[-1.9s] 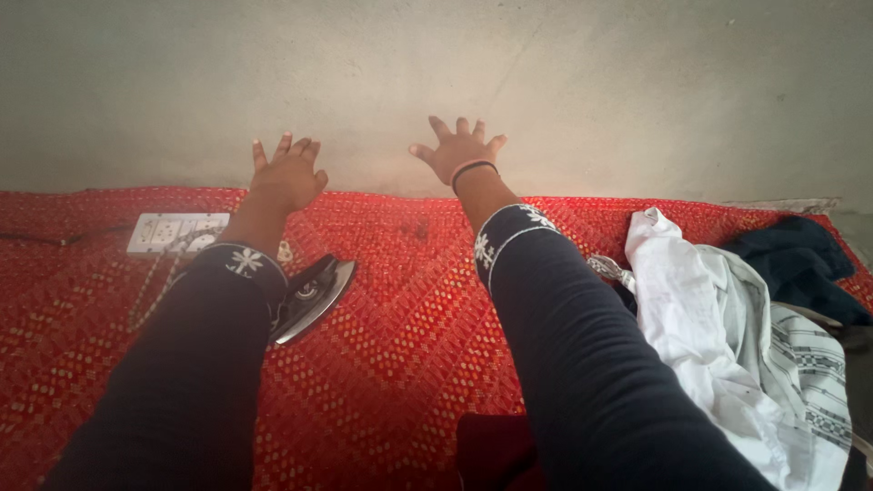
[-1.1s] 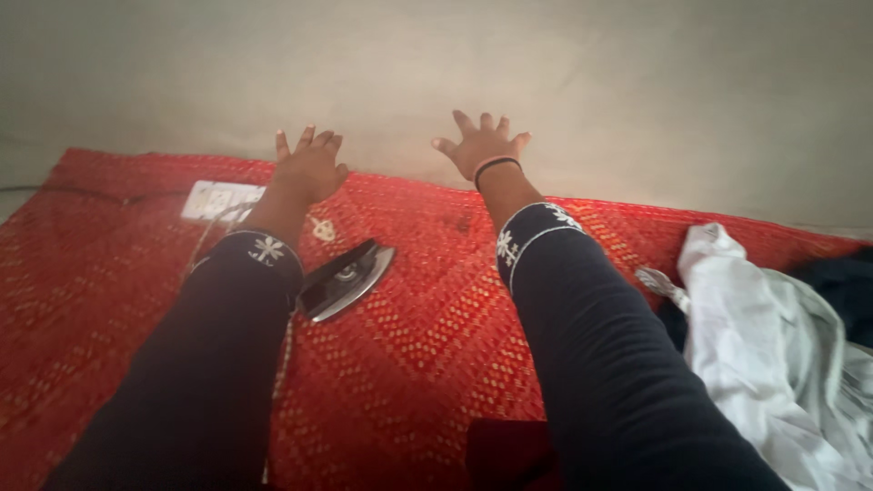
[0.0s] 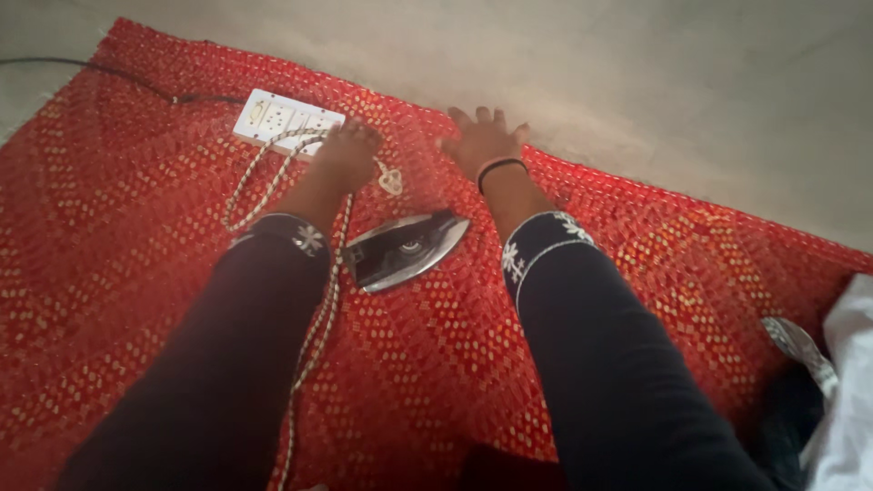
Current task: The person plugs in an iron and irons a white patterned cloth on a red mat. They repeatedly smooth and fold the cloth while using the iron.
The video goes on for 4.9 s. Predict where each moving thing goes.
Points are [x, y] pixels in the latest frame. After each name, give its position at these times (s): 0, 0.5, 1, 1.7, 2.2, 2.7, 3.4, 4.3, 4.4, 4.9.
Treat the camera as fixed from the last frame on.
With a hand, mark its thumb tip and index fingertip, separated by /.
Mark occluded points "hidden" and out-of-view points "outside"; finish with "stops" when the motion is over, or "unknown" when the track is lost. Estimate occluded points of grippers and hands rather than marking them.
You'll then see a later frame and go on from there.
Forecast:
cream plug with braided cord: [390, 180] [391, 189] [377, 131] [319, 122] [282, 115] [275, 118] [270, 112] [270, 109] [271, 107] hidden
left hand: [371, 163]/[375, 133] [378, 178]/[379, 172] [353, 145]/[357, 140] [304, 165]/[307, 166] [270, 153]/[280, 138] [266, 140]/[280, 140] [250, 148]/[256, 141] [269, 134]/[271, 121] [272, 145]/[273, 123] [284, 160]/[275, 128]
right hand: [439, 145]/[454, 109] [434, 156]/[429, 132] [396, 151]/[388, 119] [311, 135]/[329, 112] [282, 123]/[288, 105] [282, 119]/[294, 107] [299, 126]/[303, 111] [300, 124]/[298, 111] [301, 120]/[300, 102] [287, 106]/[291, 110]

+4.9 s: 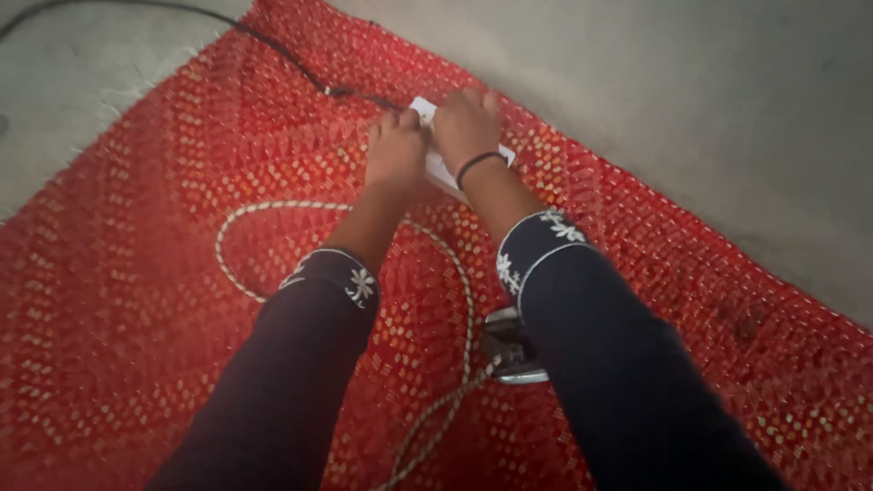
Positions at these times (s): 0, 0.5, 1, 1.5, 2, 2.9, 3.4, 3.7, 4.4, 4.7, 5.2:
white power strip: [445, 154] [453, 156] [453, 156] [453, 156] [453, 156] [453, 151] [447, 150] [458, 154] [440, 127] stops
left hand: [426, 184]/[425, 144] [448, 193]/[461, 152] [456, 184]/[461, 153] [445, 176]/[451, 168] [433, 199]/[433, 142] [424, 145]/[425, 128] [424, 191]/[426, 138] [462, 168]/[458, 123] [655, 209]/[681, 169] [862, 244]/outside outside
right hand: [445, 122]/[447, 124] [548, 180]/[543, 161] [567, 202]/[561, 185] [569, 206]/[560, 194] [567, 198]/[555, 189] [527, 185]/[519, 171] [485, 162]/[474, 147] [522, 172]/[513, 156] [812, 260]/[788, 226] outside outside

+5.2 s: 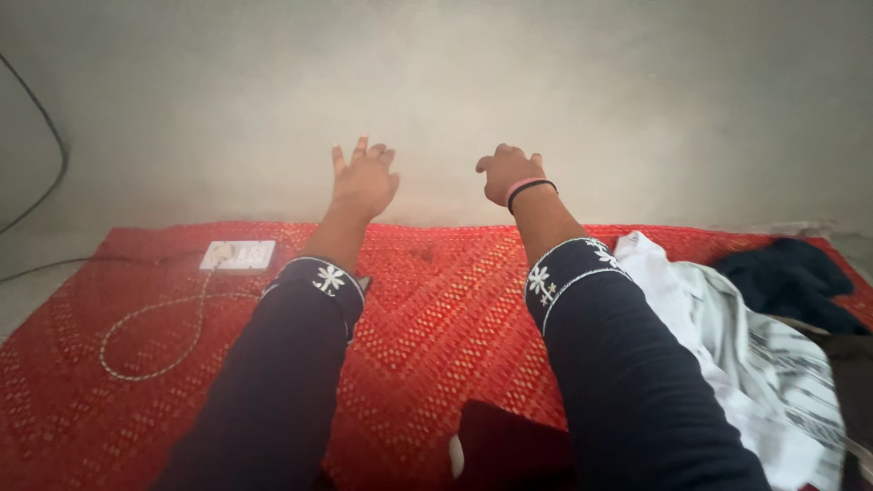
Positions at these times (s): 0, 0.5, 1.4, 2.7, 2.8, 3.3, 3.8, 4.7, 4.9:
plain white shirt: [703, 348] [703, 348] [703, 348] [655, 429] [654, 432] [717, 460] [735, 451] [702, 428] [702, 428]
white shirt with grey patterned stripes: [771, 355] [771, 355] [771, 355] [771, 355] [771, 355] [771, 355] [771, 355] [642, 351] [640, 331]
left hand: [395, 178]/[390, 152] [453, 190]/[452, 165] [467, 250]/[462, 233] [589, 305]/[595, 284] [608, 318]/[618, 298] [573, 323]/[591, 303] [544, 302]/[557, 283] [535, 309]/[544, 294] [588, 318]/[595, 290]
right hand: [497, 181]/[479, 169] [586, 179]/[571, 160] [642, 311]/[652, 288] [631, 367]/[634, 332] [635, 376]/[632, 338] [733, 381]/[737, 388] [704, 324]/[696, 309] [652, 349]/[652, 354] [612, 267]/[609, 272]

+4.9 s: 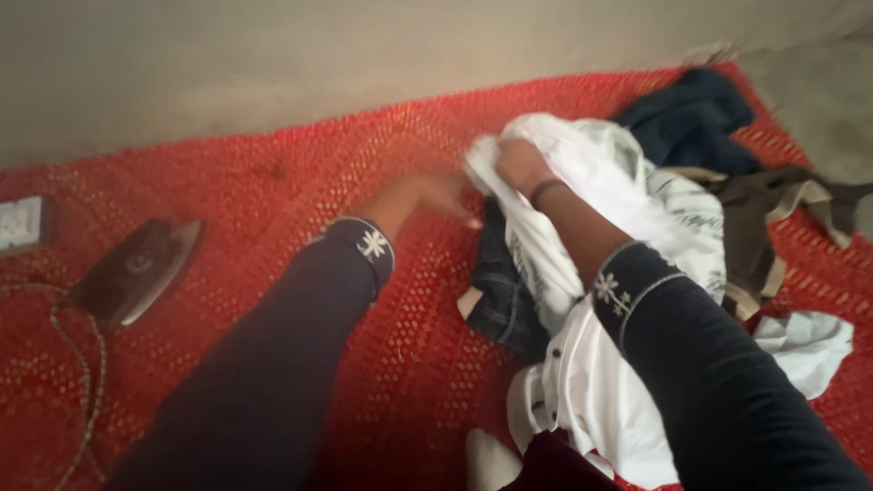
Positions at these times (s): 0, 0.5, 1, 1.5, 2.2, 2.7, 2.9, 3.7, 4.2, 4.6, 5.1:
plain white shirt: [607, 341] [607, 341] [545, 314] [560, 317] [530, 285] [666, 376] [642, 349] stops
white shirt with grey patterned stripes: [532, 232] [414, 192] [315, 291] [394, 263] [394, 263] [394, 263] [394, 263] [415, 218] [380, 212] [351, 246] [255, 343]
dark blue jeans: [689, 123] [689, 123] [689, 123] [689, 123] [689, 123] [689, 123] [689, 123] [689, 123] [652, 195] [722, 227] [722, 227]
left hand: [474, 227]/[484, 186] [334, 31]/[339, 32] [223, 234]/[226, 218] [424, 220]/[427, 201] [417, 88]/[428, 90] [359, 211]/[361, 204] [325, 215]/[327, 206] [358, 195]/[356, 192] [238, 125]/[235, 117] [272, 82]/[270, 76] [243, 117]/[242, 81]
right hand: [500, 153]/[499, 158] [469, 54]/[462, 15] [503, 231]/[486, 187] [503, 202]/[505, 193] [471, 171]/[484, 117] [640, 211]/[631, 197] [645, 198]/[636, 186] [400, 279]/[404, 271] [569, 283]/[580, 259] [521, 202]/[513, 146] [261, 42]/[261, 17]

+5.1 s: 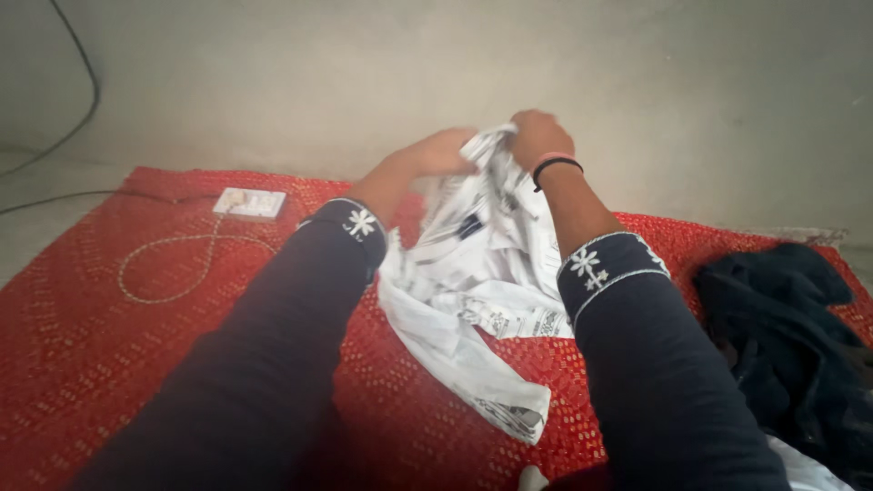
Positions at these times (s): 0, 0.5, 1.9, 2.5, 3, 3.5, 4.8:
white shirt with grey patterned stripes: [477, 266] [472, 217] [514, 154] [520, 257] [517, 254] [519, 242] [472, 200]
left hand: [472, 172]/[477, 155] [384, 59]/[393, 65] [410, 157]/[413, 160] [401, 208]/[403, 207] [412, 206]/[412, 204] [416, 192]/[416, 189] [403, 160]/[406, 148]
right hand: [510, 138]/[512, 128] [608, 59]/[606, 27] [621, 157]/[617, 131] [643, 149]/[656, 120] [632, 240]/[636, 220] [693, 271]/[707, 246] [540, 215]/[545, 203]

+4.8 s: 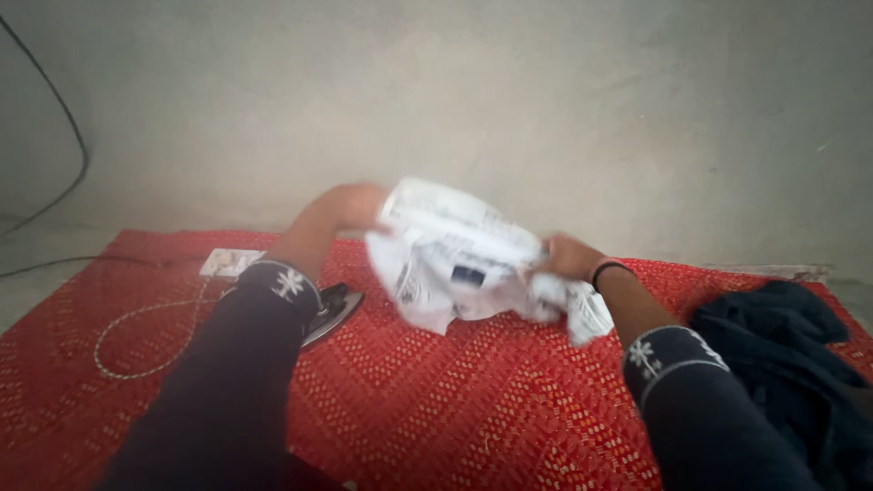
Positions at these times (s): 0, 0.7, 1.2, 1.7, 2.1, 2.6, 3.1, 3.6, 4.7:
black and silver clothes iron: [331, 310] [331, 310] [331, 310] [331, 310] [331, 310] [331, 310] [330, 289] [312, 282] [478, 386]
white shirt with grey patterned stripes: [464, 259] [516, 240] [494, 319] [493, 228] [490, 314] [486, 308] stops
left hand: [392, 222]/[395, 208] [390, 236]/[388, 234] [373, 346]/[368, 347] [390, 181]/[390, 158] [378, 340]/[377, 341] [429, 377]/[432, 350] [320, 303]/[309, 292] [326, 282]/[315, 269] [439, 365]/[442, 358]
right hand: [532, 270]/[536, 257] [585, 269]/[578, 262] [570, 413]/[542, 385] [615, 217]/[616, 210] [575, 386]/[563, 384] [501, 369]/[494, 353] [486, 322]/[478, 317] [406, 282]/[402, 278] [523, 363]/[525, 364]

